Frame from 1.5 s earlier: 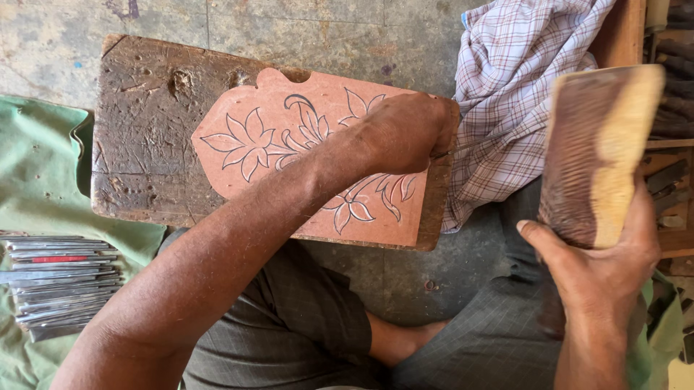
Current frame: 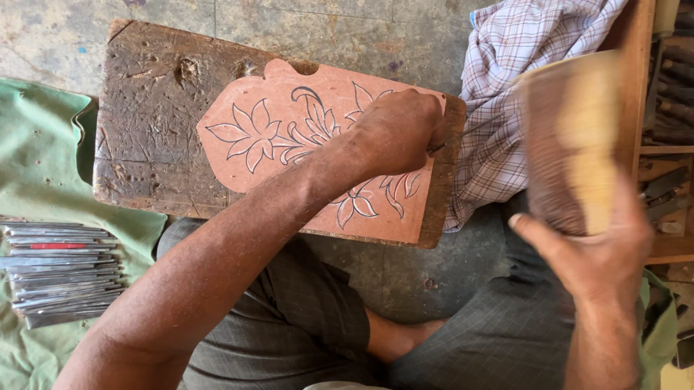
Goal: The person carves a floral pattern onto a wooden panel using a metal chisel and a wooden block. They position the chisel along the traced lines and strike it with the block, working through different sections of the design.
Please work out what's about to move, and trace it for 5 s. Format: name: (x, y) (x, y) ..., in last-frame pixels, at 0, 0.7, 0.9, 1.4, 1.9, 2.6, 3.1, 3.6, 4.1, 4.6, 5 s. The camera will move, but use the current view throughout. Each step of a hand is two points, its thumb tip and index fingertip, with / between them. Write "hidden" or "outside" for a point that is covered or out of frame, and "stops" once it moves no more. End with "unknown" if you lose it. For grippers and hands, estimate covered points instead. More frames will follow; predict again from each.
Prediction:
thin metal chisel: (439, 148) (444, 139) (442, 140) (435, 138) (431, 137) (426, 134) (425, 129) (423, 125) (419, 119) (365, 61) (429, 115)
two-tone wooden mallet block: (573, 155) (582, 145) (556, 149) (570, 129) (595, 111) (549, 115) (560, 94) (576, 75) (555, 84) (566, 140) (542, 182)
left hand: (416, 150)/(428, 151) (410, 150)/(424, 152) (406, 152)/(422, 152) (407, 150)/(420, 147) (411, 154)/(414, 149) (413, 157)/(413, 146) (404, 145)/(412, 142) (396, 145)/(409, 140) (395, 144)/(407, 137) (356, 107)/(353, 100) (414, 137)/(414, 128)
right hand: (516, 216)/(596, 147) (532, 210)/(605, 141) (529, 207)/(596, 140) (520, 199)/(586, 123) (533, 177)/(595, 110) (533, 179)/(595, 90) (524, 171)/(580, 78) (526, 155)/(579, 60) (516, 166)/(586, 61) (529, 199)/(579, 130) (510, 231)/(555, 162)

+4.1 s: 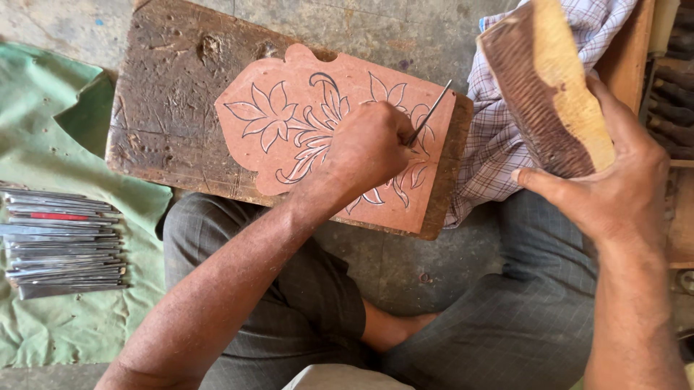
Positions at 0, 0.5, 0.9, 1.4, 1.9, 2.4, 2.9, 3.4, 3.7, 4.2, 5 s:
thin metal chisel: (421, 127) (374, 68) (430, 124) (431, 131) (429, 129) (428, 128) (430, 133) (435, 145) (438, 152) (443, 163) (439, 177)
two-tone wooden mallet block: (548, 100) (555, 153) (532, 192) (534, 189) (558, 152) (576, 121) (546, 134) (540, 165) (545, 173) (534, 197) (528, 220)
left hand: (396, 148)/(408, 143) (363, 111)/(360, 104) (414, 143)/(415, 135) (415, 154)/(413, 145) (417, 157)/(414, 143) (415, 154)/(411, 145) (409, 154)/(410, 148) (414, 157)/(418, 156) (412, 155)/(417, 159) (416, 161)/(419, 169) (412, 164)/(408, 170)
right hand: (510, 173)/(576, 81) (520, 207)/(567, 145) (501, 236)/(544, 175) (503, 235)/(547, 172) (518, 209)/(571, 135) (530, 185)/(591, 107) (514, 196)/(591, 120) (512, 211)/(589, 152) (506, 221)/(599, 166) (489, 238)/(583, 194) (469, 254)/(562, 225)

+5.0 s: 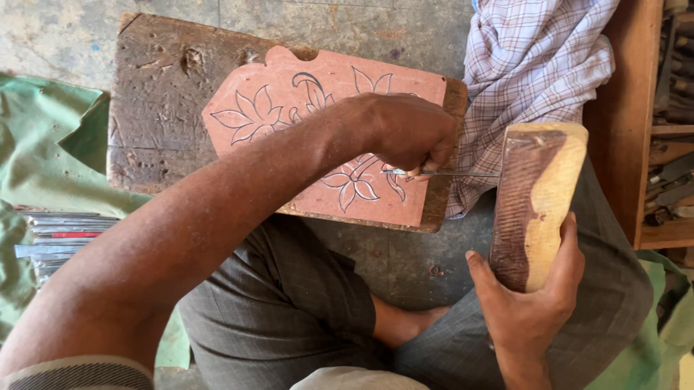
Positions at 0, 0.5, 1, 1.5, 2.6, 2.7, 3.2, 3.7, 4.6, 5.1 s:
thin metal chisel: (440, 173) (431, 187) (386, 108) hidden (411, 112) (412, 113) (410, 110) (406, 106) (397, 109) (392, 107)
two-tone wooden mallet block: (536, 214) (544, 232) (557, 238) (536, 230) (563, 129) (560, 114) (512, 76) (513, 50) (489, 53) (493, 28)
left hand: (411, 162)/(407, 169) (389, 158)/(390, 157) (358, 128)/(366, 130) (334, 158)/(338, 152) (402, 139)/(404, 125) (402, 139)/(405, 125) (386, 127)/(399, 122) (384, 123)/(395, 120) (382, 127)/(385, 123) (378, 130)/(386, 121)
right hand: (476, 252)/(574, 219) (473, 262)/(562, 229) (488, 269)/(564, 231) (478, 265)/(537, 220) (515, 196)/(575, 116) (517, 180)/(572, 99) (513, 151)/(559, 39) (515, 136)/(551, 20) (519, 126)/(541, 12) (511, 118)/outside

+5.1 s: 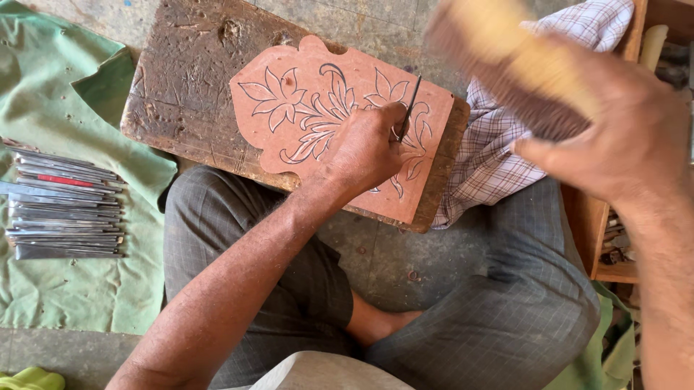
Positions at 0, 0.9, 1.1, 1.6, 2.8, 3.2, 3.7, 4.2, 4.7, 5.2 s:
thin metal chisel: (407, 119) (395, 121) (391, 120) (387, 123) (380, 138) (378, 142) (381, 142) (389, 142) (396, 146) (406, 143)
two-tone wooden mallet block: (515, 67) (482, 72) (512, 39) (494, 39) (463, 42) (428, 77) (441, 55) (450, 61) (464, 82) (486, 85)
left hand: (389, 138)/(398, 131) (383, 144)/(388, 133) (380, 145)/(385, 134) (383, 148)/(383, 137) (381, 157)/(378, 153) (380, 159)/(379, 157) (386, 161)/(380, 159) (390, 163)/(387, 153) (391, 164)/(392, 157) (399, 165)/(398, 155)
right hand: (514, 149)/(544, 48) (512, 137)/(522, 28) (506, 126)/(531, 5) (508, 110)/(511, 1) (481, 95)/(477, 6) (487, 125)/(459, 37) (477, 116)/(457, 21) (492, 117)/(469, 25) (519, 131)/(487, 47) (516, 145)/(503, 50)

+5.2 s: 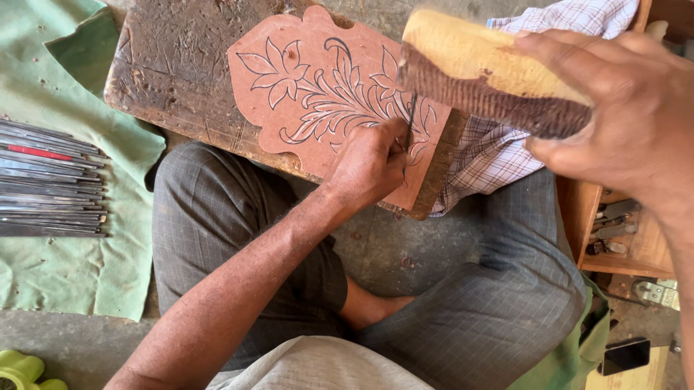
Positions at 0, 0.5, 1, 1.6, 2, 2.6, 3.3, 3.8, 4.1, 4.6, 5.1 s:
thin metal chisel: (409, 133) (418, 132) (423, 135) (419, 142) (352, 107) (422, 116) (426, 118) (426, 112) (422, 109) (420, 108) (412, 106)
two-tone wooden mallet block: (499, 78) (530, 69) (547, 83) (574, 115) (613, 223) (597, 240) (551, 167) (548, 84) (544, 71) (565, 54) (536, 49)
left hand: (400, 155)/(400, 145) (403, 154)/(405, 146) (409, 154)/(407, 147) (420, 145)/(428, 125) (370, 131)/(360, 117) (414, 137)/(417, 119) (416, 141)/(418, 127) (405, 129)/(413, 121) (403, 123)/(409, 120) (400, 123)/(403, 119) (392, 124)/(396, 121)
right hand: (521, 142)/(521, 43) (531, 149)/(554, 48) (532, 163)/(576, 64) (541, 188)/(602, 102) (611, 240)/(598, 215) (617, 256)/(585, 229) (516, 213)/(571, 169) (517, 154)/(580, 78) (522, 148)/(584, 63) (527, 123)/(595, 41) (518, 118)/(573, 26)

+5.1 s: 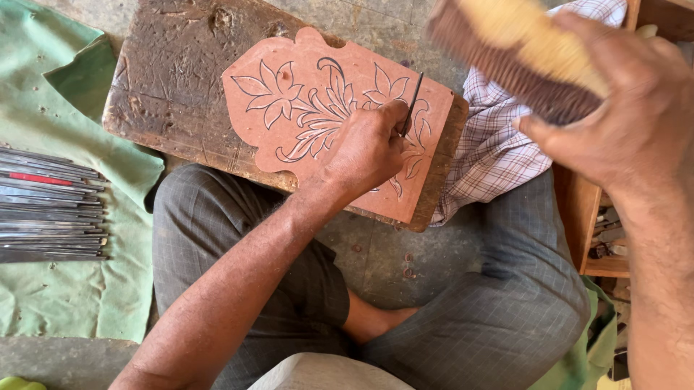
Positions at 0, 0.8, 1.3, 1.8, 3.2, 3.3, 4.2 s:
thin metal chisel: (408, 117) (392, 121) (383, 126) (381, 129) (376, 143) (377, 144) (392, 143)
two-tone wooden mallet block: (523, 56) (492, 48) (468, 66) (456, 49) (431, 63) (420, 84) (463, 73)
left hand: (390, 135)/(393, 132) (387, 143)/(386, 136) (386, 147)/(383, 140) (387, 150)/(381, 147) (382, 158)/(377, 157) (383, 158)/(378, 158) (394, 159)/(390, 153)
right hand: (512, 122)/(556, 33) (507, 110)/(520, 8) (513, 116)/(507, 21) (502, 115)/(484, 27) (455, 116)/(455, 30) (475, 134)/(455, 45) (505, 118)/(492, 37)

